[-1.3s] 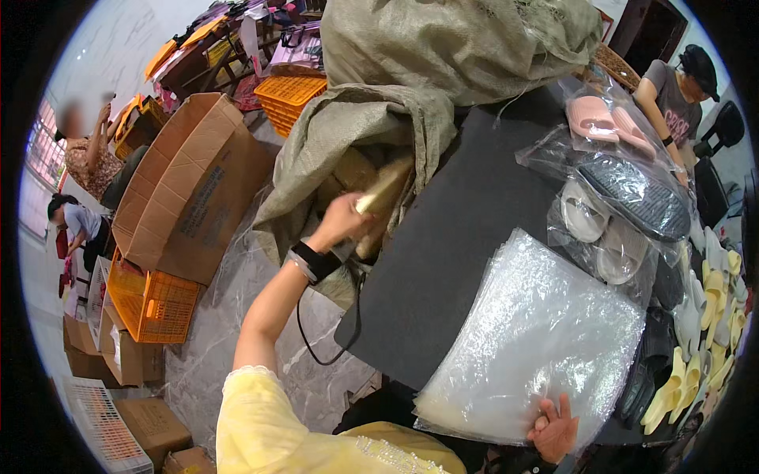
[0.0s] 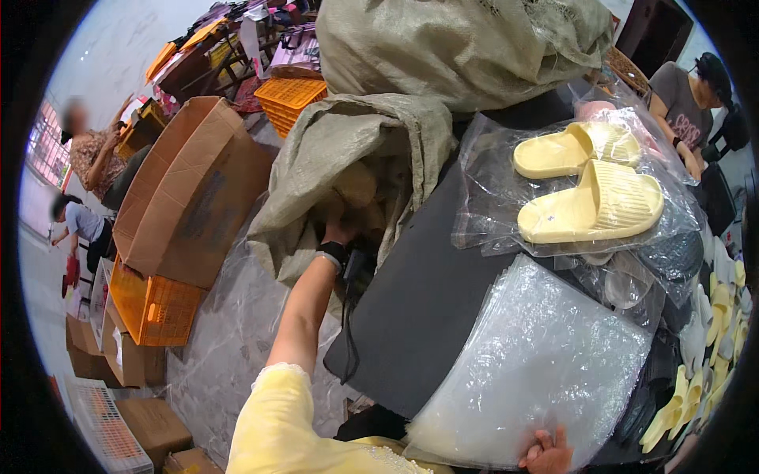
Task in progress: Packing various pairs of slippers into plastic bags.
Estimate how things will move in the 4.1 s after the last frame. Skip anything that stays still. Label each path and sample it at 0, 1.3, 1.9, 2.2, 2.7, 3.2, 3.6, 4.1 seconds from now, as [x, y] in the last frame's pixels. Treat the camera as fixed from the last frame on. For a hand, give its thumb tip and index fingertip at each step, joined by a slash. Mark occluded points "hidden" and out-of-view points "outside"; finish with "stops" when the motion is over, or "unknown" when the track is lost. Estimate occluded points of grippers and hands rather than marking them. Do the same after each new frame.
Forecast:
bagged pair of yellow slippers: hidden hidden [373, 186] [386, 175] [383, 200] [361, 151] [420, 289] [630, 394]
left hand: [363, 217]/[362, 200] [357, 207]/[355, 202] [363, 212]/[360, 203] [340, 171]/[353, 167] [361, 204]/[363, 204] [323, 147]/[343, 146] [193, 203]/[254, 192] [487, 358]/[500, 339]
right hand: [568, 449]/[555, 431] [572, 459]/[558, 434] [575, 457]/[557, 431] [577, 459]/[560, 433] [581, 456]/[572, 433] [577, 449]/[566, 424] [556, 447]/[557, 412] [567, 433]/[559, 410]

